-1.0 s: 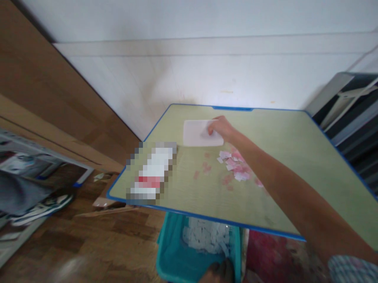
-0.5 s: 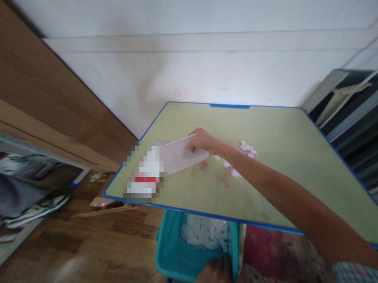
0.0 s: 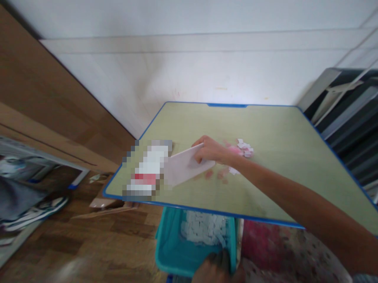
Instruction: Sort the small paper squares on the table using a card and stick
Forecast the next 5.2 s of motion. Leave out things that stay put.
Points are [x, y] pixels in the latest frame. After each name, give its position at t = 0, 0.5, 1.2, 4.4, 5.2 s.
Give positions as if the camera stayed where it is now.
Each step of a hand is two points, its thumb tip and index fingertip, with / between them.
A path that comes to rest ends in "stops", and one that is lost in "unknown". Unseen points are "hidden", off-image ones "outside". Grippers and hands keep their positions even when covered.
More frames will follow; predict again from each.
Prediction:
white plastic card: [188, 165] [199, 167] [218, 174] [317, 161] [316, 170]
right hand: [198, 159]/[196, 160] [210, 163]/[209, 164] [230, 170]/[234, 172] [327, 165]/[326, 165] [327, 171]/[322, 174]

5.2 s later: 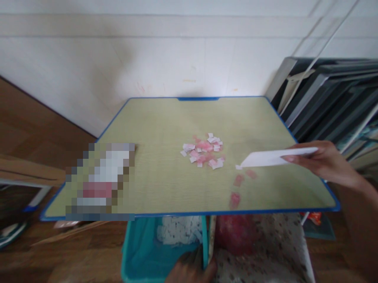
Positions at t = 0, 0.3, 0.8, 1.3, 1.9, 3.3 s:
white plastic card: [276, 158] [275, 158] [268, 159] [266, 150] [267, 163] [237, 172]
small white paper square: [239, 167] [237, 167] [232, 169] [233, 159] [229, 170] [221, 179]
right hand: [284, 158]/[282, 161] [280, 160]/[277, 162] [274, 162]/[274, 165] [271, 156]/[269, 158] [271, 168]/[269, 170] [241, 173]/[233, 178]

